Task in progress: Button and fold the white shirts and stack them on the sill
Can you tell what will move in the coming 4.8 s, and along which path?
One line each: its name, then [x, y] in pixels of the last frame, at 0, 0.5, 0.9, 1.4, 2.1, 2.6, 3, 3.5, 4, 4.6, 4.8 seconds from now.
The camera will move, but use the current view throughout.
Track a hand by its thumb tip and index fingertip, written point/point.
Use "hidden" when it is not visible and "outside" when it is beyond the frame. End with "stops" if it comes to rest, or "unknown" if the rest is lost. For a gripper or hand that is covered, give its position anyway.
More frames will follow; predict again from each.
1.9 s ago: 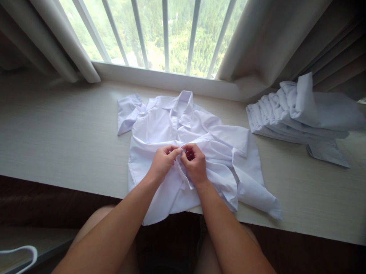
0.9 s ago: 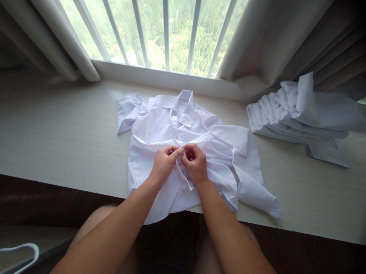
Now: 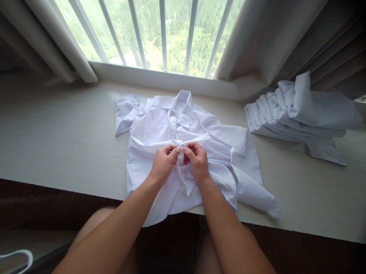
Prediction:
white collared button-up shirt: [181, 153] [181, 153] [181, 153] [181, 153] [181, 154] [181, 158] [181, 162] [181, 165] [181, 168] [179, 164] [178, 161]
left hand: [182, 147]/[182, 152] [183, 147]/[182, 152] [183, 148]/[181, 151] [184, 150]/[180, 152] [189, 176]/[185, 179] [176, 155]/[176, 160] [169, 171]/[165, 176] [169, 170]/[165, 167] [169, 165]/[167, 164] [175, 150]/[171, 149] [176, 146]/[175, 145]
right hand: [184, 148]/[186, 151] [186, 148]/[187, 147] [185, 148]/[187, 148] [185, 150]/[187, 148] [203, 141]/[203, 141] [203, 148]/[204, 154] [213, 157]/[213, 167] [215, 168]/[216, 173] [211, 165]/[207, 163] [182, 151]/[179, 152] [181, 148]/[178, 149]

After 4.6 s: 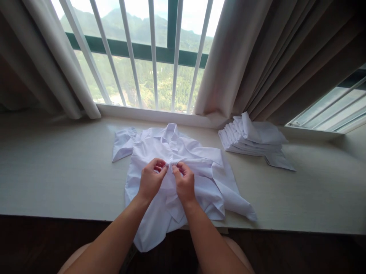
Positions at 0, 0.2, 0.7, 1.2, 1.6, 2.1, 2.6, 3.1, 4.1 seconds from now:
left hand: [169, 166]/[166, 166] [169, 164]/[169, 163] [175, 159]/[175, 160] [174, 160]/[174, 162] stops
right hand: [175, 166]/[172, 168] [174, 164]/[171, 166] [178, 161]/[174, 160] stops

